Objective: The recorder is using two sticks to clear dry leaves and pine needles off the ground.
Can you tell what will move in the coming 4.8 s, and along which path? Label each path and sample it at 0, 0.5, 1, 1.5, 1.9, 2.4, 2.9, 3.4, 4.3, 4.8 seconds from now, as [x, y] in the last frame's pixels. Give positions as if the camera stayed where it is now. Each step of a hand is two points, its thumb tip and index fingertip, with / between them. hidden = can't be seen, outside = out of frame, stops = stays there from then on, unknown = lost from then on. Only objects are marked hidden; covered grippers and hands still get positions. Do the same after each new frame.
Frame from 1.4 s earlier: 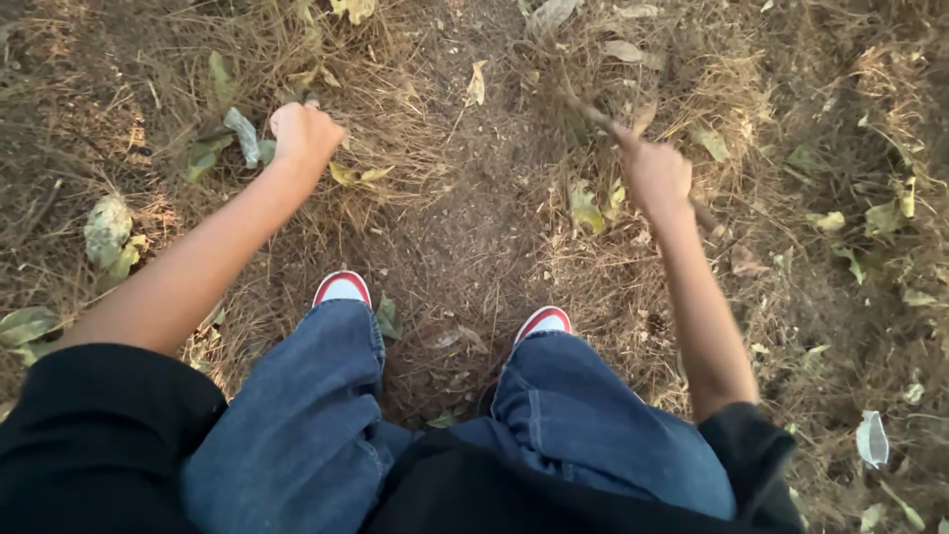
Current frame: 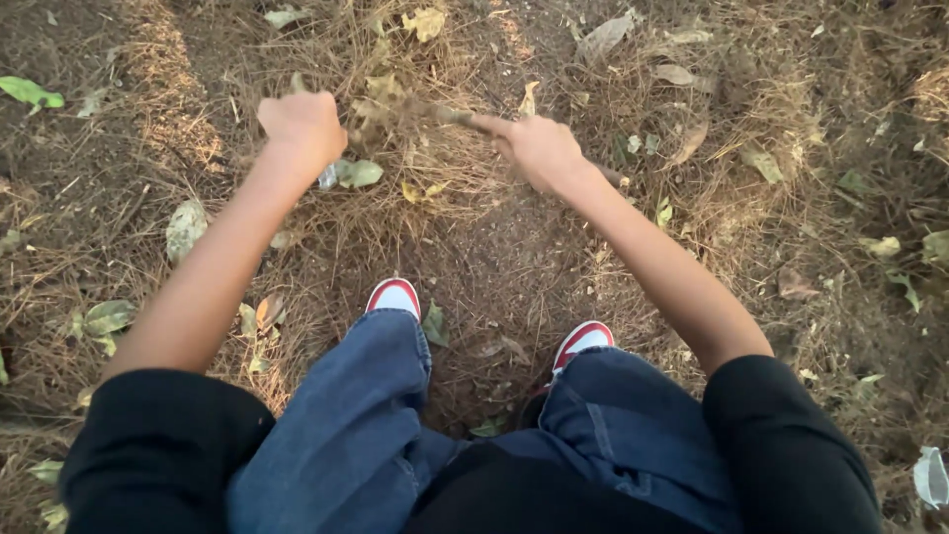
long brown wooden stick: [526, 139] [511, 171] [527, 156] [641, 158] [504, 181] [552, 165] [603, 181] [493, 218] [538, 202] [492, 212]
narrow yellow leaf: [434, 190] [434, 190] [434, 190] [434, 190] [434, 190] [434, 190] [537, 142] [543, 122] stops
clump of dry pine needles: [415, 196] [415, 196] [415, 196] [415, 196] [415, 196] [415, 196] [415, 196] [377, 222] [419, 197] [391, 200]
left hand: [342, 139]/[313, 139] [333, 154]/[335, 147] [336, 145]/[337, 141] [320, 143]/[322, 138] [329, 148]/[330, 140] [327, 154]/[325, 148] [332, 153]/[332, 147] [329, 155]/[329, 149] [330, 165]/[337, 156] [324, 160]/[331, 151]
right hand: [489, 145]/[475, 120] [502, 175]/[478, 159] [502, 152]/[477, 130] [593, 156]/[593, 156] [495, 182]/[467, 160] [544, 168]/[502, 131] [570, 195]/[583, 180] [466, 222]/[429, 210] [547, 212]/[548, 206] [486, 214]/[439, 192]

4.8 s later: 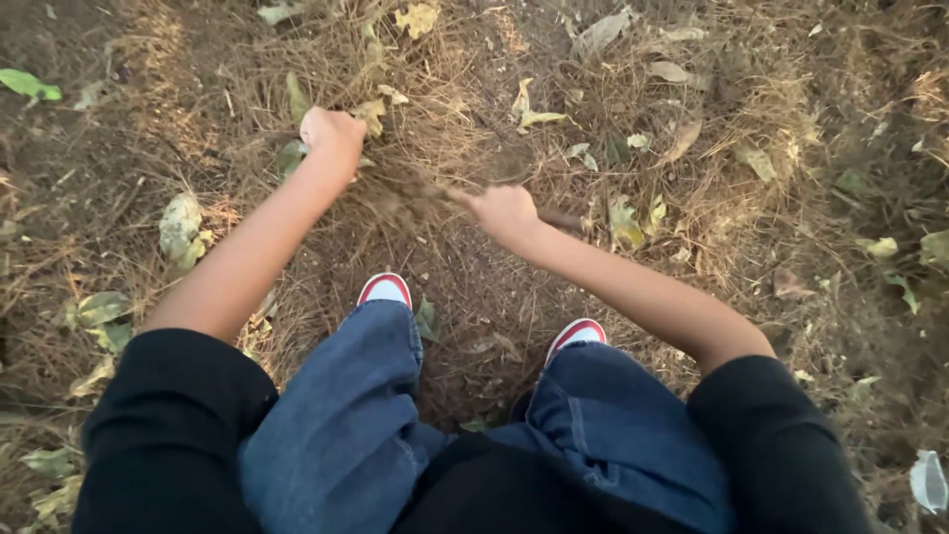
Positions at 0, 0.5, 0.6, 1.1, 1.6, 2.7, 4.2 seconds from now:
long brown wooden stick: [497, 206] [606, 183] [535, 192] [604, 189] [563, 205] [754, 129] [659, 25]
narrow yellow leaf: [543, 117] [543, 117] [543, 117] [543, 117] [543, 117] [628, 51] hidden
clump of dry pine needles: [397, 193] [534, 183] [446, 168] [530, 176] [466, 181] [642, 101] [676, 104]
left hand: [332, 154]/[339, 145] [349, 150]/[341, 145] [350, 153]/[339, 147] [339, 153]/[343, 149] [336, 157]/[342, 154] [341, 156]/[340, 152] [357, 75]/[315, 78]
right hand: [491, 208]/[445, 186] [574, 189]/[580, 181] [521, 198]/[484, 169] [587, 186]/[598, 189] [540, 207]/[529, 190] [739, 127]/[758, 142] [622, 17]/outside

